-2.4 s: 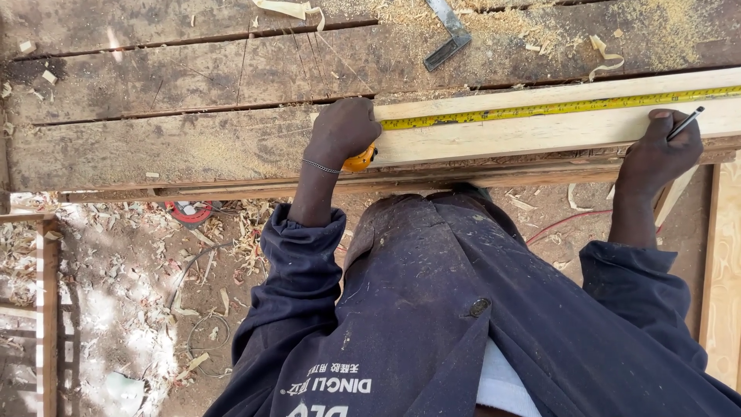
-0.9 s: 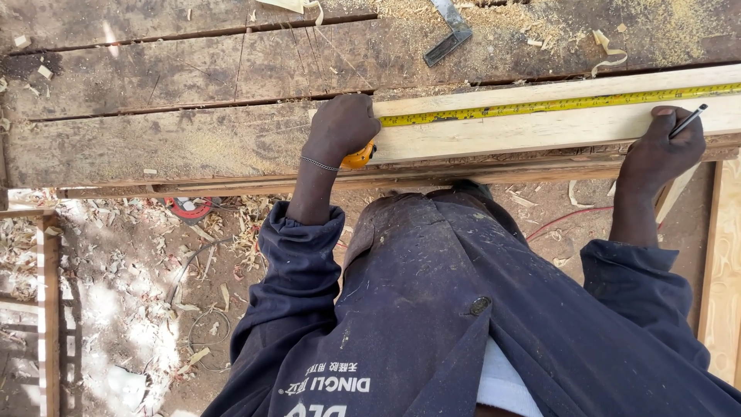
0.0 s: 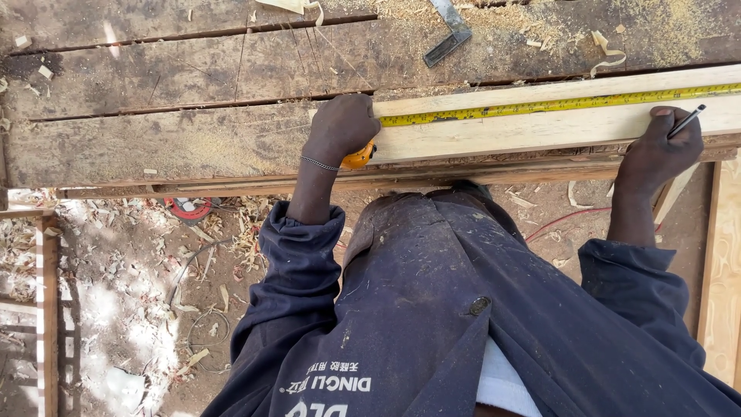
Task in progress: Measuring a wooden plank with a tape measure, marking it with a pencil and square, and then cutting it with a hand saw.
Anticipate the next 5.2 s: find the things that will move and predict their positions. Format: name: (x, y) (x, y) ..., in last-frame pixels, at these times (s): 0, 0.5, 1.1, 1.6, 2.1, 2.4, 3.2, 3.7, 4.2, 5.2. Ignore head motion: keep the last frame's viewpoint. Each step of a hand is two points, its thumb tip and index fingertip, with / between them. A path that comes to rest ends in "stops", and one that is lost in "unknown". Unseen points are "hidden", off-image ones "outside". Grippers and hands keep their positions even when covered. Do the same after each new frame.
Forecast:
yellow tape measure: (359, 155) (359, 155) (360, 153) (360, 153) (360, 154) (359, 153) (358, 154) (360, 154) (357, 154) (371, 65)
silver pencil: (685, 122) (687, 121) (552, 108) (470, 119) (465, 121) (465, 122) (462, 124) (459, 128) (504, 151) (595, 171)
left hand: (370, 123)/(365, 126) (369, 123)/(366, 127) (370, 126)/(369, 125) (369, 125)/(368, 122) (370, 124)/(368, 120) (371, 124)/(368, 121) (370, 124)/(368, 121) (370, 124)/(368, 121) (367, 126)/(366, 123) (379, 39)/(374, 45)
right hand: (666, 116)/(653, 115) (667, 116)/(654, 116) (563, 88)/(522, 107) (447, 118)/(443, 115) (445, 120)/(438, 120) (445, 119)/(437, 120) (442, 121)/(436, 122) (441, 121)/(434, 124) (483, 146)/(478, 148) (586, 153)/(561, 159)

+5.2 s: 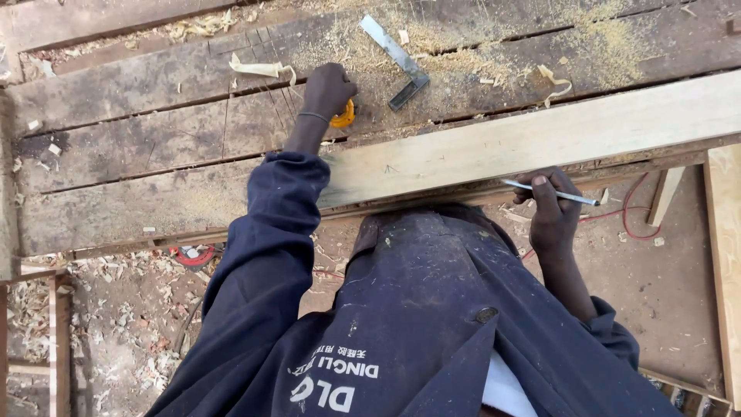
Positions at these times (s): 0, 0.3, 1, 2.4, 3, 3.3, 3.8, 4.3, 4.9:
silver pencil: (551, 192) (533, 183) (401, 200) (443, 186) (419, 153) (419, 152) (434, 198) (402, 105) (418, 191)
metal try square: (401, 61) (396, 54) (355, 189) (361, 184) (358, 185) (360, 181) (360, 180) (359, 182) (370, 168)
left hand: (349, 87)/(345, 94) (416, 89)/(418, 75) (363, 224)/(375, 211) (374, 216)/(378, 183) (369, 216)/(381, 181) (372, 214)/(380, 182) (374, 214)/(377, 184) (371, 214)/(385, 181) (377, 216)/(379, 180)
right hand: (540, 177)/(520, 184) (519, 167)/(503, 185) (379, 214)/(386, 225) (443, 167)/(421, 187) (409, 146)/(403, 145) (407, 146)/(404, 144) (412, 204)/(406, 205) (389, 114)/(386, 116) (391, 191)/(394, 202)

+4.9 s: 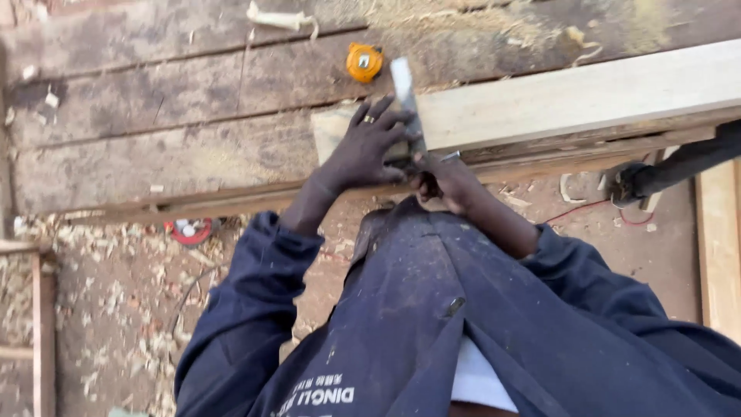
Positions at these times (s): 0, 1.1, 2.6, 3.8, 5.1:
silver pencil: (442, 159) hidden (668, 246) (677, 237) outside
metal try square: (411, 119) (740, 9) (691, 195) (697, 195) outside
pale wooden plank: (550, 102) (555, 132) (557, 53) (543, 111) (523, 117)
curled wood shaving: (582, 44) (582, 44) (582, 44) (582, 44) (627, 179)
left hand: (402, 180)/(406, 142) (529, 147)/(529, 156) (578, 125)/(476, 39) (538, 147)/(554, 71) (625, 162)/(629, 167)
right hand: (415, 157)/(416, 170) (731, 52)/(727, 66) (663, 223)/(644, 223) (675, 216)/(658, 217) outside/(732, 179)

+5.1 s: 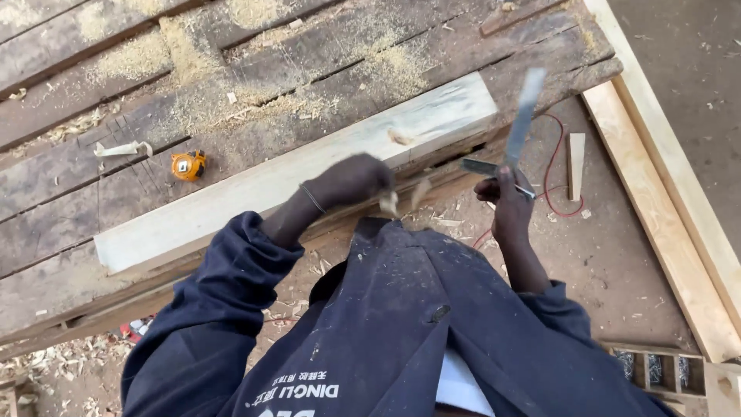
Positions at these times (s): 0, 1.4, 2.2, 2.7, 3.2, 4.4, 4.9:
silver pencil: (519, 189) (425, 163) (449, 119) (443, 161) (406, 69) (534, 163) (501, 165)
metal try square: (516, 137) (396, 129) (393, 129) (393, 128) (392, 128) (509, 115) (470, 117)
pale wooden plank: (301, 174) (301, 174) (301, 174) (301, 174) (301, 174) (304, 136) (323, 150)
left hand: (381, 188)/(395, 190) (396, 174)/(403, 136) (396, 174)/(397, 141) (397, 172)/(401, 137) (395, 173)/(401, 137) (311, 165)/(313, 110) (359, 196)/(342, 163)
right hand: (505, 167)/(495, 174) (405, 152)/(398, 163) (434, 105)/(434, 112) (424, 166)/(428, 174) (391, 79)/(395, 86) (514, 148)/(508, 157) (477, 153)/(474, 164)

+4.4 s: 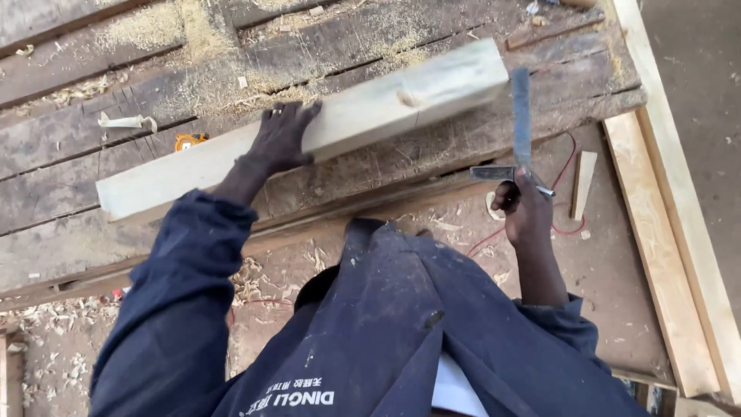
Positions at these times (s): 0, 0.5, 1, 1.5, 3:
silver pencil: (540, 189) (505, 187) (447, 134) (448, 131) (461, 135)
metal try square: (521, 137) (481, 134) (417, 101) stops
pale wooden plank: (310, 130) (328, 147) (332, 142) stops
left hand: (314, 160)/(322, 105) (358, 198)/(346, 164) (419, 152)/(428, 117) (420, 147)/(434, 110) (419, 148)/(420, 108)
right hand: (521, 171)/(514, 178) (483, 172)/(478, 182) (427, 122)/(422, 136) (428, 120)/(416, 123) (453, 128)/(448, 126)

